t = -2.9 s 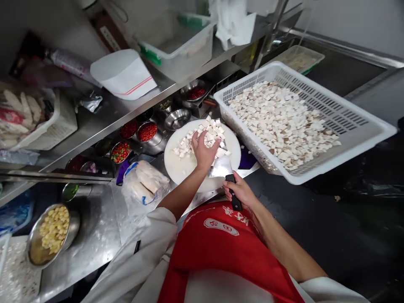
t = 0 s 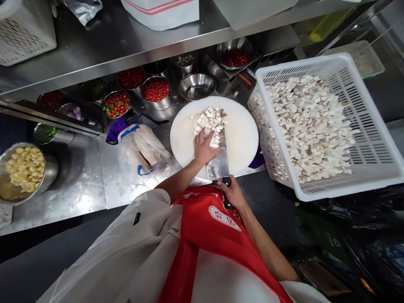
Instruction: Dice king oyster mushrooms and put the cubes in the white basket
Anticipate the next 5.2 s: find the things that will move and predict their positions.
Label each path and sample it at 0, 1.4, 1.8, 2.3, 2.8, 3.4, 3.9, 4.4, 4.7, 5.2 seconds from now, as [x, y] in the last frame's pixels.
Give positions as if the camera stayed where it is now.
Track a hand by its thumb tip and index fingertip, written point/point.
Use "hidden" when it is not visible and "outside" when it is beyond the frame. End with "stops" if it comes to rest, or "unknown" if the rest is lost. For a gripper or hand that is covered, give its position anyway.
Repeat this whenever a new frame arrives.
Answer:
steel cleaver with black handle: [218, 163] outside [260, 154] [221, 129] [254, 134] outside outside [335, 143] [276, 131] [224, 132]
pile of diced mushroom cubes: [210, 125] [218, 119] [219, 118] [215, 118] [253, 115] [349, 142] hidden hidden hidden hidden
small handful of mushroom cubes: hidden hidden hidden hidden [201, 127] [201, 127] [201, 127] [201, 127] [201, 127] [209, 133]
left hand: [223, 148]/[213, 132] [348, 137]/[342, 136] [223, 112]/[215, 103] [224, 117]/[221, 107] [253, 110]/[251, 103] [347, 145]/[349, 140] [358, 130]/[338, 117] [315, 135]/[313, 133] [207, 105]/[199, 107] [214, 138]/[212, 127]
right hand: [218, 181]/[223, 182] [362, 224]/[369, 230] [267, 182]/[265, 178] [223, 150]/[228, 149] [256, 157]/[254, 155] [362, 189]/[361, 185] outside unknown

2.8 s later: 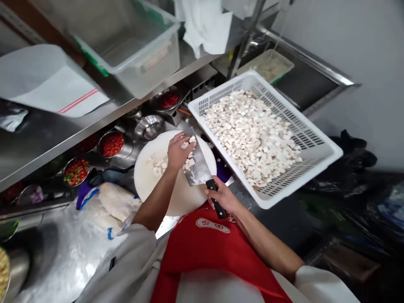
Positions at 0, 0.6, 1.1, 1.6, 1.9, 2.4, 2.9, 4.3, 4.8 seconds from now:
steel cleaver with black handle: [199, 167] [315, 152] [382, 158] [261, 157] [216, 157] [182, 167] [171, 177] [181, 176] [183, 177]
pile of diced mushroom cubes: [188, 155] [274, 150] hidden hidden hidden hidden hidden hidden hidden
small handful of mushroom cubes: [159, 166] [159, 166] [159, 166] [159, 166] [159, 166] [170, 171] [170, 176] hidden hidden
left hand: [195, 143]/[191, 138] [278, 149]/[279, 143] [285, 131]/[269, 121] [250, 150]/[250, 146] [157, 149]/[154, 150] [177, 173]/[173, 163] [172, 170]/[169, 168] [124, 209]/[120, 213] [127, 217]/[115, 218]
right hand: [204, 191]/[207, 185] [298, 192]/[301, 183] [327, 191]/[334, 192] unknown

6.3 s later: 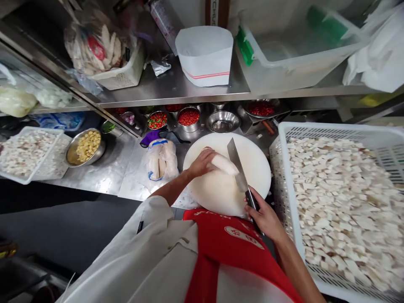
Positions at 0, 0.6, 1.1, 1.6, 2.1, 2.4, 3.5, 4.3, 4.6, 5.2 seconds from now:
steel cleaver with black handle: [238, 168] [229, 178] [234, 169] [227, 172] [218, 169] [219, 171] [216, 154] [222, 164] [217, 170] [211, 156]
king oyster mushroom: [222, 164] [215, 171] [216, 170] [214, 170] [212, 168] [215, 169] [211, 165] [212, 168] [210, 170] [210, 166]
left hand: [216, 169]/[217, 156] [212, 176]/[213, 168] [215, 178]/[215, 168] [214, 178]/[212, 169] [215, 175]/[213, 168] [215, 175]/[212, 168] [215, 174]/[213, 166] [213, 176]/[211, 166] [213, 177]/[208, 169] [213, 176]/[212, 167]
right hand: [245, 206]/[247, 187] [243, 207]/[239, 206] [245, 200]/[240, 198] [239, 200]/[234, 197] [233, 199]/[228, 195] [235, 202]/[231, 199] [227, 175]/[223, 179] [235, 193]/[230, 189] [231, 199]/[226, 194] [220, 176]/[218, 177]

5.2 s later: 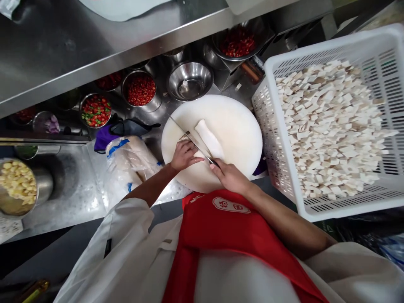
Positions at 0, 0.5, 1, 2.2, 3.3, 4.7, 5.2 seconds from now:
steel cleaver with black handle: [193, 141] [206, 151] [202, 147] [208, 158] [200, 152] hidden [215, 172]
king oyster mushroom: [194, 151] [201, 152] [198, 153] [198, 155] [196, 156] [196, 166] [192, 165]
left hand: [202, 161]/[197, 151] [203, 160]/[199, 150] [198, 161]/[198, 151] [200, 161]/[198, 152] [200, 159]/[197, 150] [183, 169]/[193, 159] [180, 164]/[189, 155]
right hand: [211, 165]/[208, 162] [224, 182]/[221, 175] [218, 176]/[215, 155] [228, 187]/[226, 186] [217, 176]/[216, 176] unknown

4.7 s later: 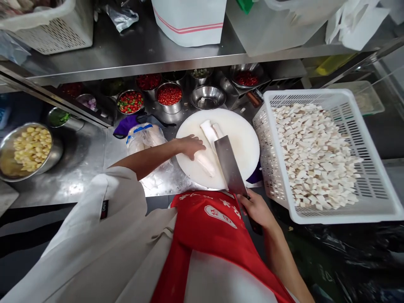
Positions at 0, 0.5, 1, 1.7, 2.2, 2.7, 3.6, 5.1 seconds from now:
steel cleaver with black handle: hidden [219, 164] [217, 163] [200, 153] [199, 153] [204, 158] [199, 156] [229, 156]
left hand: [190, 160]/[200, 153] [188, 155]/[197, 150] [194, 156]/[197, 148] [198, 162]/[196, 157] [199, 163]/[197, 158] [198, 163]/[196, 157] [197, 162]/[195, 159] [200, 144]/[201, 140]

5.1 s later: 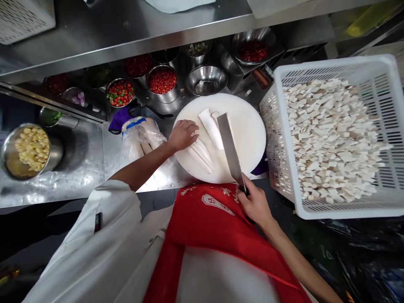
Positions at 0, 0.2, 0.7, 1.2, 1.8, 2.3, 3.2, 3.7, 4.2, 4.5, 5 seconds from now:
steel cleaver with black handle: [230, 150] [249, 156] [252, 159] [253, 157] [260, 150] [247, 154] [263, 147] [267, 166] [262, 161] [257, 155] [247, 146]
rounded mushroom slice: [218, 123] [218, 123] [228, 126] [216, 120] stops
small mushroom end piece: hidden hidden hidden [198, 103] [238, 140] [236, 138] [235, 137] [242, 137] [234, 137] [235, 136] [230, 136]
left hand: [198, 137]/[200, 132] [207, 125]/[212, 111] [218, 119]/[220, 117] [204, 110]/[205, 108] [236, 144]/[239, 140] [233, 141]/[235, 139] [236, 124]/[239, 124] [236, 141]/[239, 142] [231, 140]/[235, 139] [235, 141]/[233, 133] [231, 140]/[231, 137]
right hand: [238, 190]/[235, 172] [246, 192]/[246, 178] [249, 191]/[249, 179] [250, 185]/[249, 177] [259, 178]/[260, 179] [255, 184]/[253, 183] [269, 189]/[267, 173] [268, 200]/[264, 185] [266, 195]/[263, 180] [261, 189]/[257, 180] [254, 178]/[249, 173]

